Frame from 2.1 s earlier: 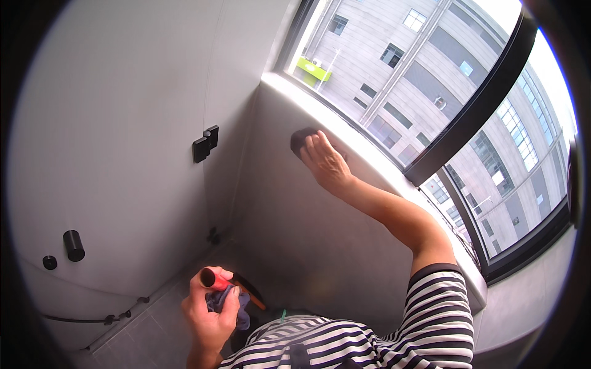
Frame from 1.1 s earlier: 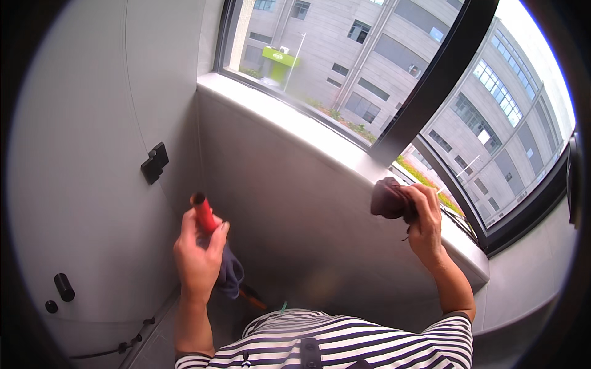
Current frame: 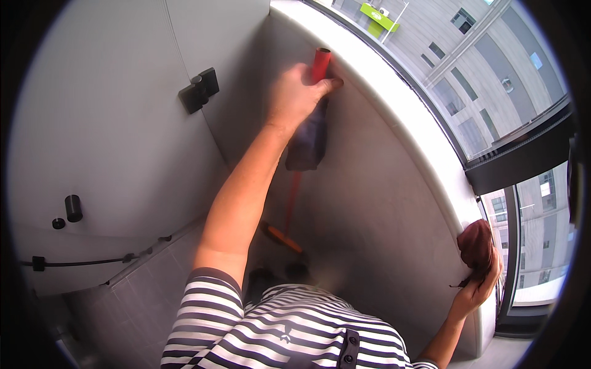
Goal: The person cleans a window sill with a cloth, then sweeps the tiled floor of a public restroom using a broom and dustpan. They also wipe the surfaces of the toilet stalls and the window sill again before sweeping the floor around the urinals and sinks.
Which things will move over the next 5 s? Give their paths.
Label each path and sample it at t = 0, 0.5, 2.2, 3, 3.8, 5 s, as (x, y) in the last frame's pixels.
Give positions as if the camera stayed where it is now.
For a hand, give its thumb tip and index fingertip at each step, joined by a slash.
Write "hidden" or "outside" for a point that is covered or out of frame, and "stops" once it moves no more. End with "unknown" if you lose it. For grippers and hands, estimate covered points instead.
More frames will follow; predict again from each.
red-handled broom with orange head: (295, 180) (298, 179) (212, 136) (184, 151) (194, 123) (282, 157)
brown cloth: (476, 247) (481, 248) (432, 230) (372, 174) (361, 173) (325, 204)
dark blue cloth: (308, 138) (316, 140) (198, 146) (175, 166) hidden hidden
left hand: (338, 83)/(318, 79) (344, 86)/(325, 82) (196, 114)/(196, 106) (161, 131)/(161, 119) (187, 107)/(184, 98) (304, 157)/(287, 135)
right hand: (481, 273)/(493, 248) (488, 273)/(499, 250) (442, 244)/(441, 233) (384, 185)/(363, 167) (372, 192)/(361, 177) (341, 181)/(331, 175)

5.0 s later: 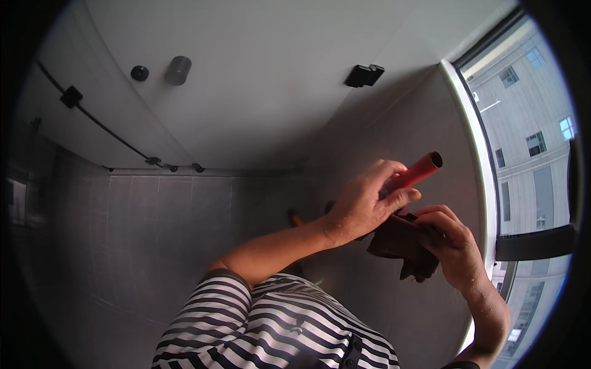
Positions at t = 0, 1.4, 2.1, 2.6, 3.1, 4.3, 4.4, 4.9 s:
red-handled broom with orange head: (392, 187) (256, 244) (143, 278) (201, 256) (90, 253) (82, 225) (81, 223) (98, 192)
brown cloth: (404, 243) (225, 291) (91, 359) (148, 290) (64, 324) (58, 265) (57, 265) (46, 210)
dark blue cloth: hidden hidden (96, 320) (177, 282) (82, 297) (69, 239) (66, 236) (81, 206)
gray stall door with black knob: (249, 69) (249, 69) (249, 69) (249, 69) (249, 69) (312, 119) (385, 126) (416, 203)
left hand: (412, 198)/(404, 173) (219, 293)/(209, 268) (91, 359)/(72, 347) (152, 292)/(138, 276) unknown
right hand: (427, 232)/(422, 223) (266, 226)/(265, 226) (165, 257)/(164, 258) (231, 239)/(231, 239) (106, 244)/(107, 252) (327, 137)/(339, 131) (336, 180)/(349, 170) (325, 287)/(319, 282)

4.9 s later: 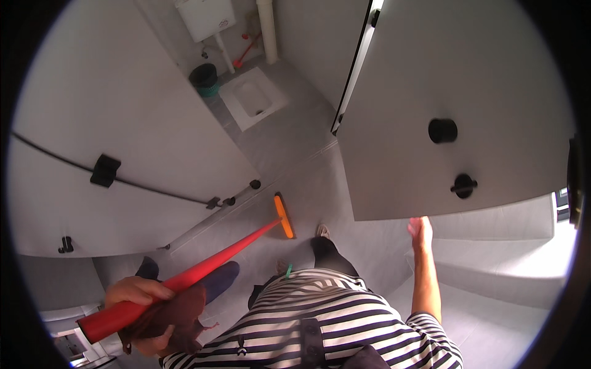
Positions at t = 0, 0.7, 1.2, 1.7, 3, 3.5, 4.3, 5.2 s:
red-handled broom with orange head: (226, 254) (289, 149) (331, 94) (346, 75) (348, 87) (332, 122) (370, 68) (379, 87)
brown cloth: (174, 318) (294, 182) (273, 180) (266, 192) (279, 165) (262, 164) (262, 141) (332, 272)
dark blue cloth: (214, 281) (235, 175) (240, 176) (226, 191) (243, 177) (229, 173) (217, 146) (319, 303)
left hand: (173, 327)/(141, 293) (283, 201)/(257, 162) (275, 184)/(265, 168) (255, 199)/(254, 192) (273, 175)/(270, 165) (254, 172)/(251, 164) (248, 138)/(247, 125) (334, 275)/(321, 274)
right hand: (424, 218)/(417, 218) (285, 140)/(284, 139) (321, 93)/(321, 92) (350, 79)/(344, 79) (374, 67)/(356, 80) (340, 118)/(321, 127) (374, 71)/(370, 74) (398, 81)/(380, 85)

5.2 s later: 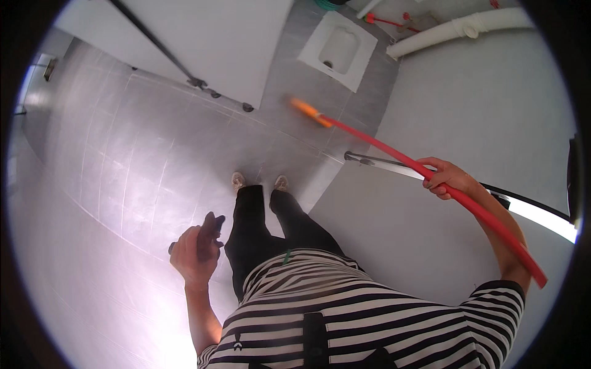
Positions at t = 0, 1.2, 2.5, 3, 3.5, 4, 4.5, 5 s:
red-handled broom with orange head: (416, 167) (330, 204) (305, 199) (298, 227) (261, 224) (154, 213) (194, 239) (193, 225)
brown cloth: (209, 235) (132, 239) (96, 142) (76, 41) hidden (77, 32) outside outside
dark blue cloth: (175, 248) (110, 250) (67, 142) (76, 71) (79, 29) (92, 31) outside outside
gray stall door with black knob: (120, 37) (120, 37) (120, 37) (120, 37) outside hidden hidden hidden
left hand: (207, 238)/(199, 228) (133, 238)/(125, 231) (96, 141)/(90, 131) unknown
right hand: (431, 186)/(417, 166) (327, 205)/(328, 202) (305, 205)/(312, 191) (299, 243)/(298, 238) (255, 233)/(258, 233) (146, 230)/(159, 215) (180, 255)/(193, 247) (175, 256)/(188, 250)

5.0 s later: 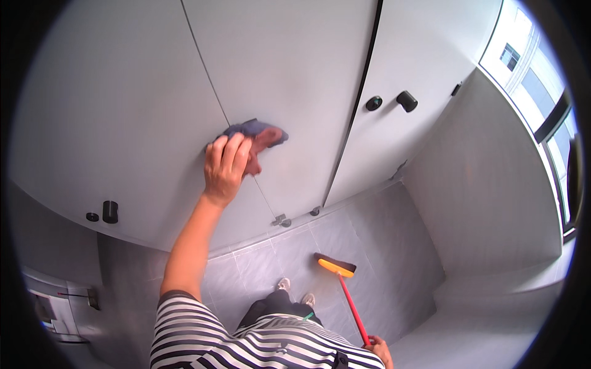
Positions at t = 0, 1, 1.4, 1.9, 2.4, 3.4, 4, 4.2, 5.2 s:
red-handled broom with orange head: (356, 318) (356, 314) (366, 321) (384, 311) (390, 314) (363, 329) (355, 301) (368, 302) (257, 277)
brown cloth: (260, 148) (409, 112) (386, 121) (372, 121) (337, 144) hidden (260, 244) (209, 295) (62, 227)
dark blue cloth: (248, 130) (397, 132) (352, 123) (380, 145) (345, 152) (336, 93) (276, 257) (207, 316) (72, 234)
left hand: (246, 152)/(249, 139) (398, 112)/(405, 101) (380, 119)/(384, 116) (367, 128)/(372, 120) (327, 147)/(332, 135) (368, 83)/(368, 80) (258, 244)/(255, 238) (211, 290)/(209, 284) (56, 221)/(58, 216)
right hand: (363, 347)/(367, 336) (360, 329)/(362, 323) (368, 328)/(367, 322) (392, 326)/(389, 323) (396, 322)/(393, 319) (362, 339)/(363, 332) (356, 310)/(355, 305) (366, 307)/(367, 304) (258, 280)/(261, 282)

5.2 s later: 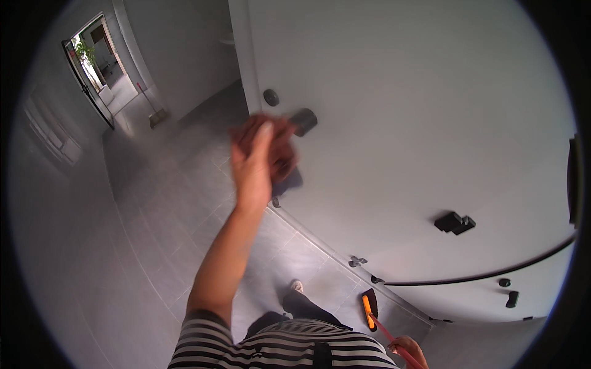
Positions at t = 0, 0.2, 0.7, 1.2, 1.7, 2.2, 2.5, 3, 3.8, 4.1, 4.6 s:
red-handled broom with orange head: (390, 339) (360, 328) (339, 352) (330, 320) (306, 327) (278, 317) (282, 343) (219, 320) (352, 234) (376, 206) (394, 186)
brown cloth: (268, 146) (325, 132) (287, 134) (310, 117) (349, 142) (342, 138) (337, 208) (303, 249) (297, 160) (331, 158) (358, 133)
dark blue cloth: (287, 181) (293, 177) (305, 171) (307, 130) (327, 173) (330, 165) (314, 221) (300, 194) (283, 162) (313, 140) (347, 118)
gray stall door with black knob: (369, 138) (369, 138) (369, 138) (369, 138) (367, 180) (338, 157) (413, 293) stops
left hand: (269, 128)/(273, 124) (320, 136)/(319, 115) (296, 142)/(299, 132) (310, 119)/(309, 103) (352, 145)/(362, 156) (347, 141)/(353, 147) (335, 211)/(338, 214) (292, 249)/(310, 249) (298, 166)/(301, 159) (328, 158)/(330, 152) (354, 134)/(358, 127)
right hand: (391, 341)/(389, 343) (380, 346)/(380, 342) (335, 352)/(333, 355) (324, 322)/(325, 322) (299, 332)/(304, 329) (267, 323)/(278, 321) (272, 341)/(281, 343) (213, 323)/(222, 324) (348, 246)/(353, 242) (376, 212)/(378, 210) (393, 188)/(392, 189)

